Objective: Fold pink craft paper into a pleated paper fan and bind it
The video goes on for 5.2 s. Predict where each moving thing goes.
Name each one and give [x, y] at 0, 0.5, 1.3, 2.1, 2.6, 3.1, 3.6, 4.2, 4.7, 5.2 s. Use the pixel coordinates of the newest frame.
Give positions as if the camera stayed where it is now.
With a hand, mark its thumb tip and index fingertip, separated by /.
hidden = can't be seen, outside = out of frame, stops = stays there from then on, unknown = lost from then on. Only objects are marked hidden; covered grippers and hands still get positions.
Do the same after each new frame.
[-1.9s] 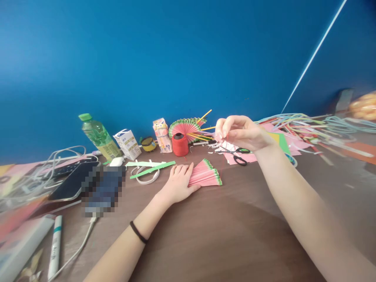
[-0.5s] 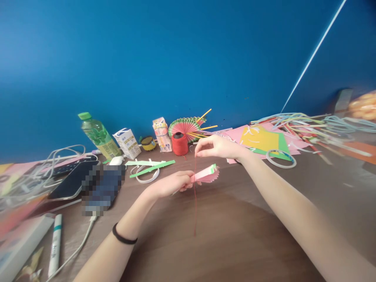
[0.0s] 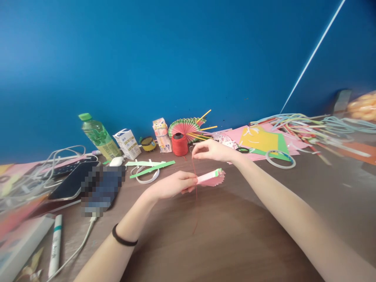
pink pleated paper fan with green edges: [198, 180] [183, 159] [178, 165] [195, 180] [175, 154] [173, 155] [177, 165] [184, 169] [185, 171] [175, 160]
length of red thread: [196, 190] [183, 165] [175, 171] [192, 179] [177, 168] [175, 160] [175, 169] hidden hidden [175, 161]
left hand: [200, 180]/[192, 192] [182, 162]/[180, 162] [179, 166]/[176, 170] [193, 182]/[188, 174] [178, 158]/[176, 159] [177, 156]/[173, 159] [179, 169]/[179, 172] [184, 171]/[183, 174] [187, 172]/[187, 169] [176, 160]/[170, 161]
right hand: [195, 158]/[193, 159] [193, 167]/[191, 167] [187, 166]/[182, 172] [192, 168]/[190, 169] [183, 167]/[183, 169] [180, 164]/[180, 166] [181, 163]/[181, 167] [185, 161]/[183, 164] [183, 159]/[185, 164] [188, 146]/[189, 154]

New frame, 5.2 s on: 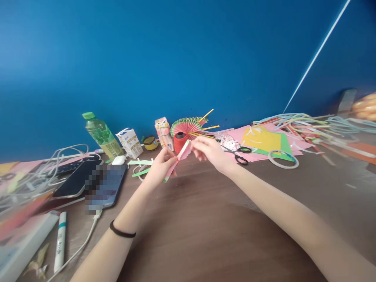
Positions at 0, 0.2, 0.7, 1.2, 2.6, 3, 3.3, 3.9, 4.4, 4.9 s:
pink pleated paper fan with green edges: [179, 158] [177, 159] [176, 158] [177, 160] [177, 165] [177, 162] [184, 176] [187, 172] [178, 160] [180, 164]
length of red thread: [178, 159] [177, 161] [177, 160] [181, 163] [177, 165] [178, 163] [184, 176] [187, 172] [178, 160] [180, 164]
left hand: [179, 158]/[173, 159] [178, 157]/[172, 159] [177, 156]/[172, 157] [177, 157]/[173, 159] [174, 163]/[174, 165] [176, 157]/[174, 161] [187, 170]/[182, 173] [185, 168]/[184, 172] [175, 160]/[174, 161] [180, 162]/[182, 161]
right hand: [192, 144]/[193, 152] [179, 166]/[183, 168] [179, 165]/[183, 170] [186, 172]/[187, 173] [180, 170]/[182, 173] [184, 171]/[186, 174] [190, 175]/[189, 177] [192, 166]/[192, 167] [181, 161]/[183, 164] [185, 163]/[186, 164]

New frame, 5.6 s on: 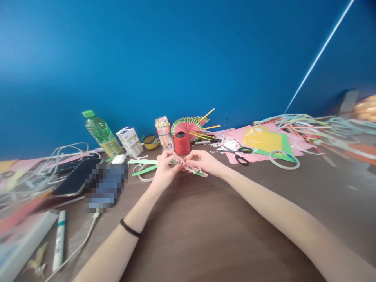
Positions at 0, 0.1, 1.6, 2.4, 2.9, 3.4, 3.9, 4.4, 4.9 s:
pink pleated paper fan with green edges: [185, 165] [186, 167] [186, 172] [190, 166] [190, 169] [190, 171] [190, 172] [186, 171] [180, 169]
left hand: [183, 164]/[184, 165] [184, 165]/[183, 164] [186, 169]/[185, 171] [188, 166]/[185, 165] [191, 168]/[187, 165] [193, 171]/[190, 168] [192, 171]/[190, 170] [188, 168]/[187, 170] [182, 165]/[182, 168]
right hand: [185, 164]/[187, 164] [186, 164]/[188, 164] [188, 168]/[190, 172] [192, 161]/[195, 163] [190, 164]/[194, 164] [190, 165]/[191, 163] [191, 166]/[193, 165] [190, 166]/[193, 165] [190, 169]/[189, 167]

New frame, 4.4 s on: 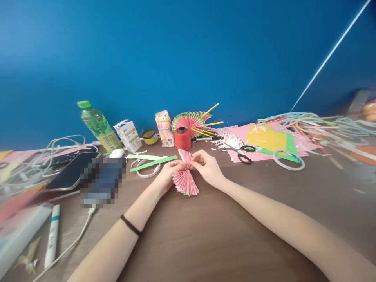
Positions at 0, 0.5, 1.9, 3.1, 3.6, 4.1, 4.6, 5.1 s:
left hand: [188, 165]/[187, 167] [183, 162]/[182, 165] [192, 168]/[188, 172] stops
right hand: [191, 163]/[194, 162] [191, 166]/[190, 165] [193, 164]/[189, 168] [192, 166]/[189, 169] [191, 166]/[188, 170] [191, 167]/[188, 167] stops

